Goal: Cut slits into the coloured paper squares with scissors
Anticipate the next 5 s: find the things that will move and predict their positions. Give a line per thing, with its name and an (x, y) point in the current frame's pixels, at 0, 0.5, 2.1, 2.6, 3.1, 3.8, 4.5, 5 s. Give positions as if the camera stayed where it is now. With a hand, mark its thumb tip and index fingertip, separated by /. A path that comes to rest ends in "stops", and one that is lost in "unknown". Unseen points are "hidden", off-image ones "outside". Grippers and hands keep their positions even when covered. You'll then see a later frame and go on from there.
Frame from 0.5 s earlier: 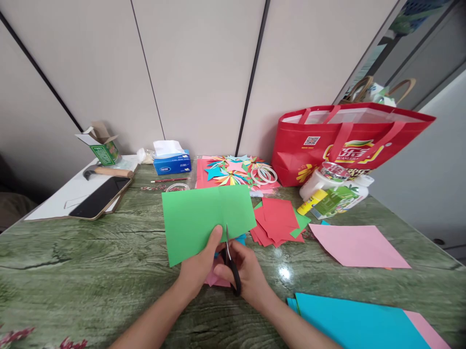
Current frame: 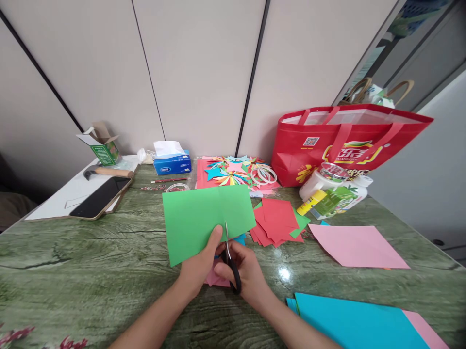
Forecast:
black-handled scissors: (230, 260) (230, 259) (232, 258) (233, 264) (267, 238) (266, 234) (257, 237) (228, 262)
green paper sheet: (208, 222) (208, 222) (213, 223) (190, 198) (228, 216) (245, 199) (221, 219) (197, 205)
left hand: (217, 228)/(209, 225) (216, 228)/(210, 225) (220, 232)/(215, 229) (201, 213)/(202, 212) (211, 222)/(206, 226) (225, 226)/(228, 219) (234, 243)/(229, 234) (205, 211)/(206, 202)
right hand: (216, 274)/(218, 259) (216, 273)/(220, 260) (215, 269)/(224, 261) (216, 274)/(218, 261) (250, 235)/(255, 221) (261, 220)/(264, 223) (247, 227)/(250, 230) (213, 285)/(217, 251)

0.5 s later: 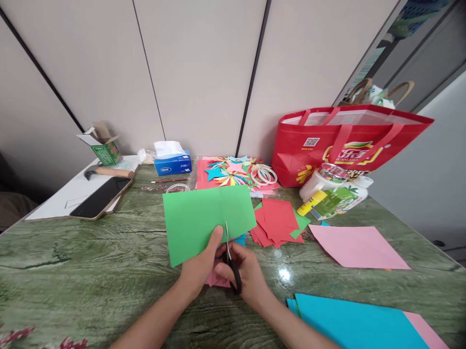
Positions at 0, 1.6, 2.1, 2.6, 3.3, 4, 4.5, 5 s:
black-handled scissors: (231, 260) (233, 258) (234, 264) (268, 238) (266, 234) (257, 237) (228, 262) (229, 261)
green paper sheet: (208, 222) (213, 223) (190, 198) (229, 216) (246, 199) (221, 219) (197, 206) (199, 212)
left hand: (216, 228)/(211, 226) (221, 232)/(215, 230) (201, 213)/(203, 212) (212, 222)/(206, 226) (225, 227)/(229, 219) (234, 243)/(230, 235) (205, 211)/(206, 203) unknown
right hand: (217, 273)/(220, 261) (216, 269)/(224, 261) (217, 275)/(219, 261) (250, 235)/(256, 221) (261, 221)/(265, 224) (248, 227)/(250, 231) (214, 286)/(218, 251) (220, 286)/(217, 259)

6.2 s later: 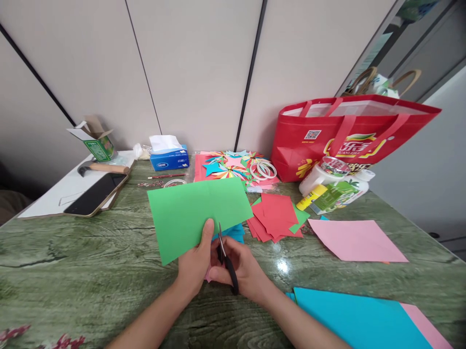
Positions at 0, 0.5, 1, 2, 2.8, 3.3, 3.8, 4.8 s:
green paper sheet: (199, 217) (199, 217) (200, 217) (201, 217) (206, 221) stops
left hand: (208, 223)/(204, 225) (208, 223)/(203, 225) (208, 223)/(207, 227) (208, 223)/(205, 222) (212, 226)/(204, 222) (211, 227)/(203, 223) (214, 228)/(212, 229) (216, 230)/(215, 232)
right hand: (209, 285)/(212, 257) (209, 278)/(215, 257) (210, 276)/(213, 257) (209, 274)/(216, 263) (210, 271)/(216, 259) (209, 268)/(218, 261) (208, 267)/(216, 251) (210, 262)/(219, 252)

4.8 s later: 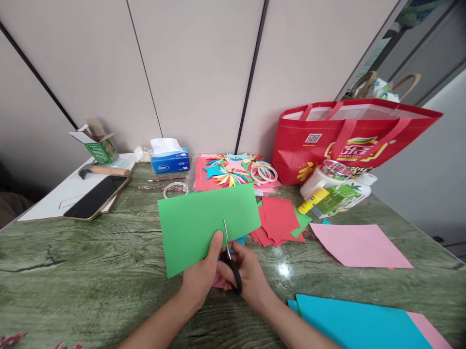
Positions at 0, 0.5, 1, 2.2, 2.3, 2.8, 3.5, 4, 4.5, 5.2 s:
black-handled scissors: (229, 259) (234, 254) (235, 253) (235, 251) (236, 251) (236, 252) (238, 255) (238, 254) (237, 252) (260, 236)
green paper sheet: (208, 227) (217, 223) (218, 224) (218, 224) (218, 224) (219, 227) (220, 227) (220, 227) (203, 230) (224, 219)
left hand: (217, 235)/(216, 237) (209, 229)/(203, 220) (210, 230)/(203, 220) (209, 231)/(204, 223) (210, 232)/(204, 223) (211, 233)/(204, 224) (211, 235)/(201, 225) (210, 234)/(202, 227) (212, 233)/(209, 222) (213, 224)/(211, 211)
right hand: (210, 268)/(220, 258) (216, 265)/(221, 250) (218, 259)/(220, 245) (220, 256)/(221, 253) (220, 257)/(222, 251) (220, 261)/(222, 254) (218, 262)/(224, 258) (218, 259)/(225, 257) (221, 257)/(223, 252) (242, 234)/(248, 228)

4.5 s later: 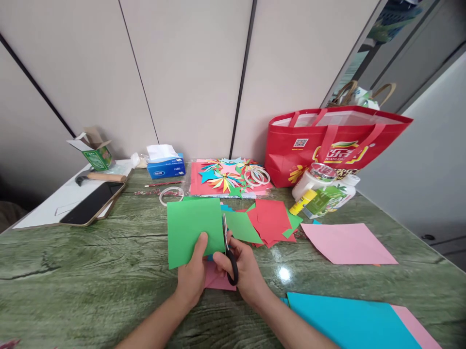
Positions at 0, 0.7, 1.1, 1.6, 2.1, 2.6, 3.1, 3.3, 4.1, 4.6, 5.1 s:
black-handled scissors: (228, 252) (250, 237) (243, 236) (236, 256) (236, 256) (252, 232) (281, 216) (244, 241) (262, 242) (257, 226) (239, 248)
green paper sheet: (195, 232) (214, 221) (200, 222) (206, 228) (206, 229) (208, 225) (262, 213) stops
green paper square: (244, 227) (244, 227) (244, 227) (244, 227) (244, 227) (244, 227) (244, 227) (233, 224) (208, 264) (214, 233) (204, 222)
left hand: (204, 235)/(202, 226) (204, 226)/(204, 215) (196, 223)/(197, 223) (197, 231)/(198, 235) (198, 232)/(198, 236) (200, 231)/(200, 234) (200, 225)/(204, 220) (198, 224)/(203, 221) (206, 235)/(215, 236) (207, 235)/(208, 233) (195, 226)/(193, 230)
right hand: (212, 257)/(216, 254) (233, 235)/(239, 229) (230, 235)/(229, 230) (216, 256)/(219, 243) (216, 254)/(227, 250) (234, 232)/(238, 223) (274, 217)/(279, 208) (242, 252)/(237, 238) (244, 246)/(254, 236) (242, 226)/(244, 218) (222, 259)/(221, 240)

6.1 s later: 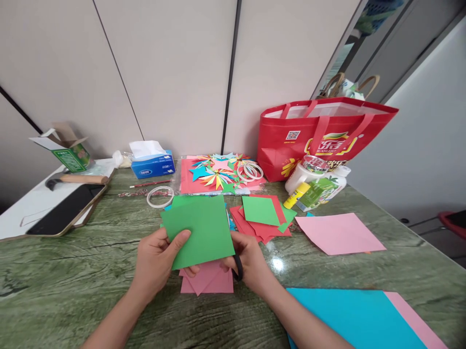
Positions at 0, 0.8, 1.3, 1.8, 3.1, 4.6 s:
black-handled scissors: (235, 257) (236, 257) (241, 237) (279, 209) (253, 220) (233, 255)
green paper square: (199, 232) (198, 232) (198, 231) (252, 207) (264, 214) (264, 214)
green paper sheet: hidden hidden hidden hidden (164, 230) (186, 285)
left hand: (190, 234)/(189, 237) (190, 234)/(189, 236) (189, 232)/(189, 236) (185, 229)/(185, 213) (187, 235)/(190, 221) (192, 257)/(195, 244)
right hand: (217, 261)/(222, 255) (213, 264)/(218, 255) (225, 238)/(230, 242) (271, 209)/(272, 201) (239, 219)/(238, 213) (213, 276)/(220, 247)

